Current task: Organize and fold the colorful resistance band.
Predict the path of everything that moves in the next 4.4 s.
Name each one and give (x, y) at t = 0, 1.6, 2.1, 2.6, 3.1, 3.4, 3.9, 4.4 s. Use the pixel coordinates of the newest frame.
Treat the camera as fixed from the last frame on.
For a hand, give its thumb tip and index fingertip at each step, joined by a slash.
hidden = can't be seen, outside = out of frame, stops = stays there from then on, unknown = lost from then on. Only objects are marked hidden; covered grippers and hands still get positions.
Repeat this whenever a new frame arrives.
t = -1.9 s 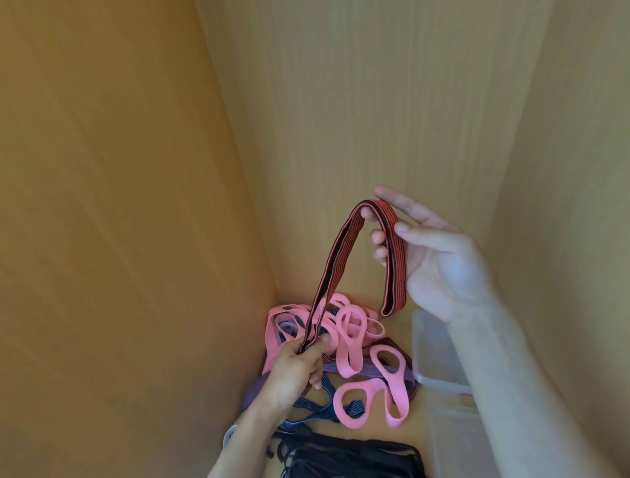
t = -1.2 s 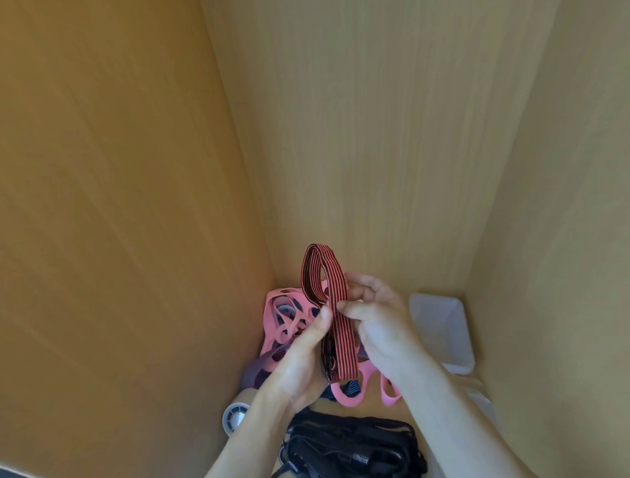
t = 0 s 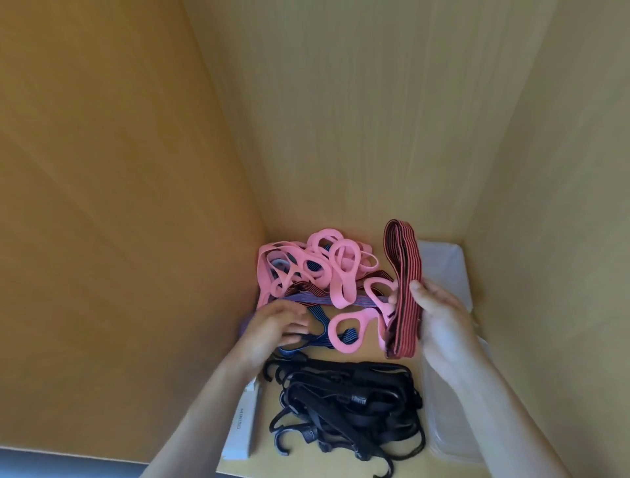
red and black striped strap: (406, 286) hidden hidden hidden hidden (373, 252) (368, 228) (400, 177)
red and black striped strap: (315, 290) (315, 290) hidden hidden hidden (315, 222) (329, 231) (350, 219)

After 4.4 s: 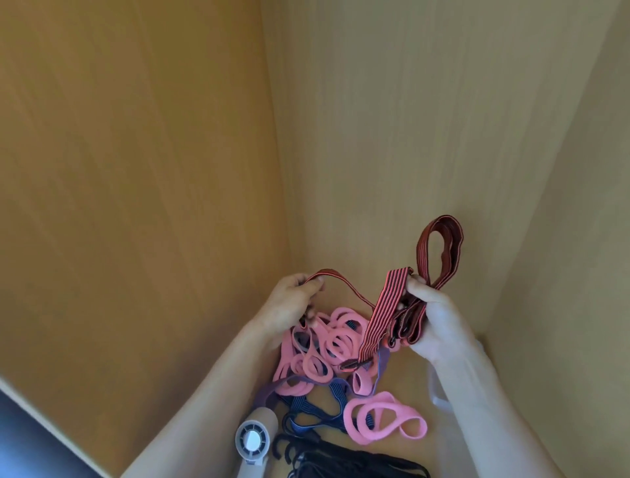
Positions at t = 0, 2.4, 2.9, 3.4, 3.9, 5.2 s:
red and black striped strap: (429, 279) (466, 140) (462, 192) (432, 208) (415, 226) (404, 274)
red and black striped strap: (384, 306) (408, 249) (415, 272) (387, 273) (377, 292) (366, 311)
left hand: (322, 278)/(323, 290) (364, 306)/(372, 315) (329, 295)/(333, 301) (361, 314)/(368, 316) (367, 254)/(406, 293) (367, 323)/(379, 323)
right hand: (398, 279)/(408, 280) (412, 157)/(415, 153) (423, 208)/(455, 205) (396, 223)/(423, 218) (380, 242)/(410, 237) (371, 288)/(391, 287)

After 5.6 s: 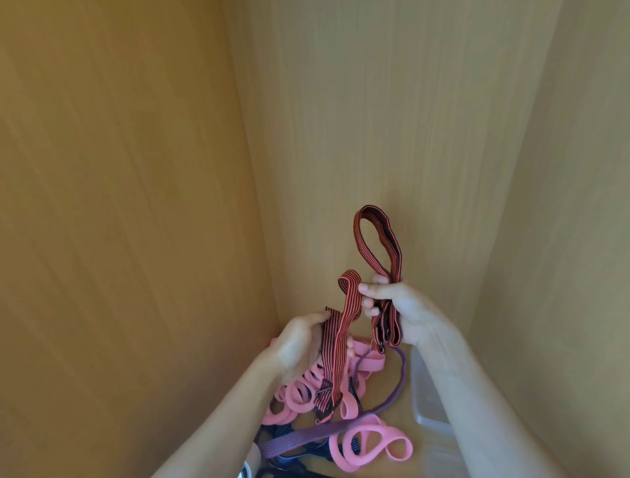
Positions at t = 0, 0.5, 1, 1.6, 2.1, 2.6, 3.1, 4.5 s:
red and black striped strap: (390, 276) (398, 258) (409, 255) (406, 288) (378, 326) (440, 216) (386, 154) (405, 134)
red and black striped strap: (338, 330) (355, 305) (360, 318) (333, 307) (321, 304) (332, 285) (348, 250) (368, 247)
left hand: (330, 314)/(354, 327) (331, 298)/(347, 307) (384, 317)/(378, 328) (339, 295)/(339, 309) (323, 291)/(329, 306) (298, 309)/(289, 327) (323, 283)/(338, 304) (344, 301)/(365, 307)
right hand: (357, 293)/(385, 286) (366, 281)/(393, 272) (377, 270)/(376, 272) (379, 303)/(388, 300) (344, 330)/(351, 330) (406, 226)/(415, 234) (361, 175)/(381, 173) (378, 162)/(404, 149)

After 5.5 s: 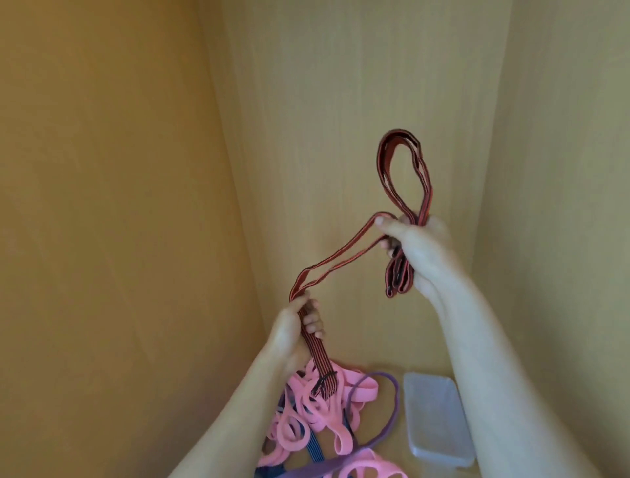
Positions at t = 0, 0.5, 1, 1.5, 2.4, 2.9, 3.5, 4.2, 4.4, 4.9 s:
red and black striped strap: (412, 212) (372, 340) (372, 299) (358, 312) (345, 357) (355, 430) (405, 441) (418, 433) (417, 417) (413, 390)
red and black striped strap: (310, 279) (311, 293) (318, 318) (333, 307) (334, 365) (345, 433) (394, 434) (409, 432) (408, 419) (403, 389)
purple striped strap: (340, 460) (340, 460) (340, 460) (340, 460) (340, 460) (340, 460) (340, 460) (345, 408) (348, 353) (347, 285)
left hand: (313, 295)/(318, 307) (289, 273)/(315, 262) (302, 278)/(320, 279) (321, 272)/(346, 284) (310, 356)/(330, 285) (335, 440)/(330, 424) (303, 462)/(300, 442) (318, 413)/(314, 418) (324, 362)/(314, 377) (328, 277)/(307, 300)
right hand: (372, 224)/(390, 232) (350, 354)/(350, 351) (357, 301)/(358, 310) (326, 338)/(334, 326) (343, 386)/(343, 382) unknown

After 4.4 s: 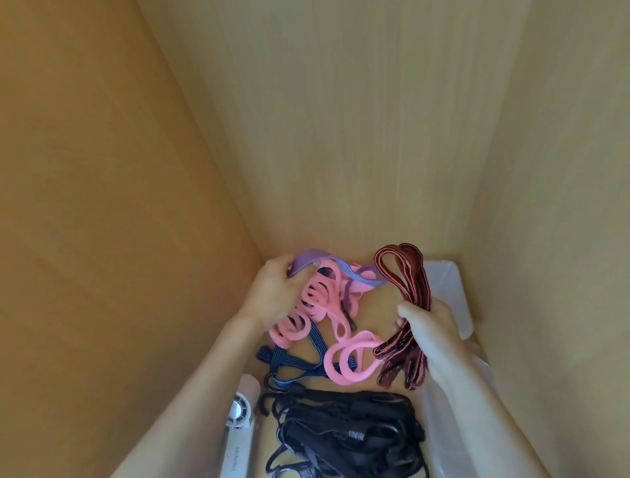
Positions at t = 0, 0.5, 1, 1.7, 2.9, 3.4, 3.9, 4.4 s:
red and black striped strap: (415, 306) (412, 281) (406, 221) (356, 223) (355, 219) (341, 263) (351, 282) (395, 274)
red and black striped strap: (406, 307) (401, 282) (394, 222) (343, 225) (341, 220) (331, 263) (341, 282) (385, 275)
purple striped strap: (320, 258) (292, 147) (233, 16) (262, 106) (283, 286) (269, 269) (290, 281) (352, 264)
left hand: (313, 263)/(303, 279) (301, 162)/(281, 196) (257, 64)/(285, 132) (245, 78)/(297, 86) (347, 296)/(342, 265) (303, 249)/(317, 245) (316, 245)/(338, 249) (310, 378)/(302, 369)
right hand: (399, 314)/(403, 315) (383, 276)/(389, 285) (372, 210)/(375, 214) (309, 237)/(320, 222) (321, 242)/(325, 241) (304, 292)/(320, 263) (330, 298)/(339, 294) (366, 280)/(370, 279)

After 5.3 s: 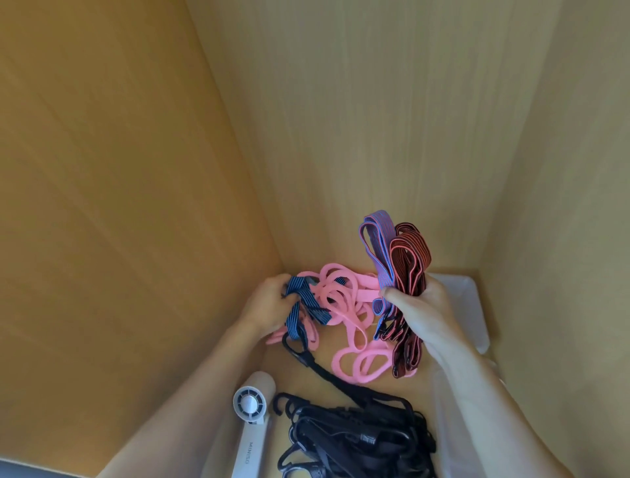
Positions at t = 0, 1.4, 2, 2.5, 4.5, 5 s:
red and black striped strap: (413, 291) (412, 295) (406, 254) (357, 230) hidden hidden
red and black striped strap: (403, 291) (401, 295) (394, 252) (344, 228) hidden hidden
purple striped strap: (381, 266) (379, 267) (374, 221) (322, 199) hidden hidden
blue and black striped strap: (303, 304) (291, 227) (282, 198) (286, 213) (314, 231) (323, 238)
left hand: (293, 294)/(302, 291) (293, 180)/(288, 211) (303, 163)/(310, 176) (312, 167)/(329, 171) (329, 212)/(336, 201) (344, 235)/(350, 218)
right hand: (385, 292)/(391, 293) (381, 298)/(382, 287) (362, 255)/(363, 237) (313, 236)/(313, 219) unknown

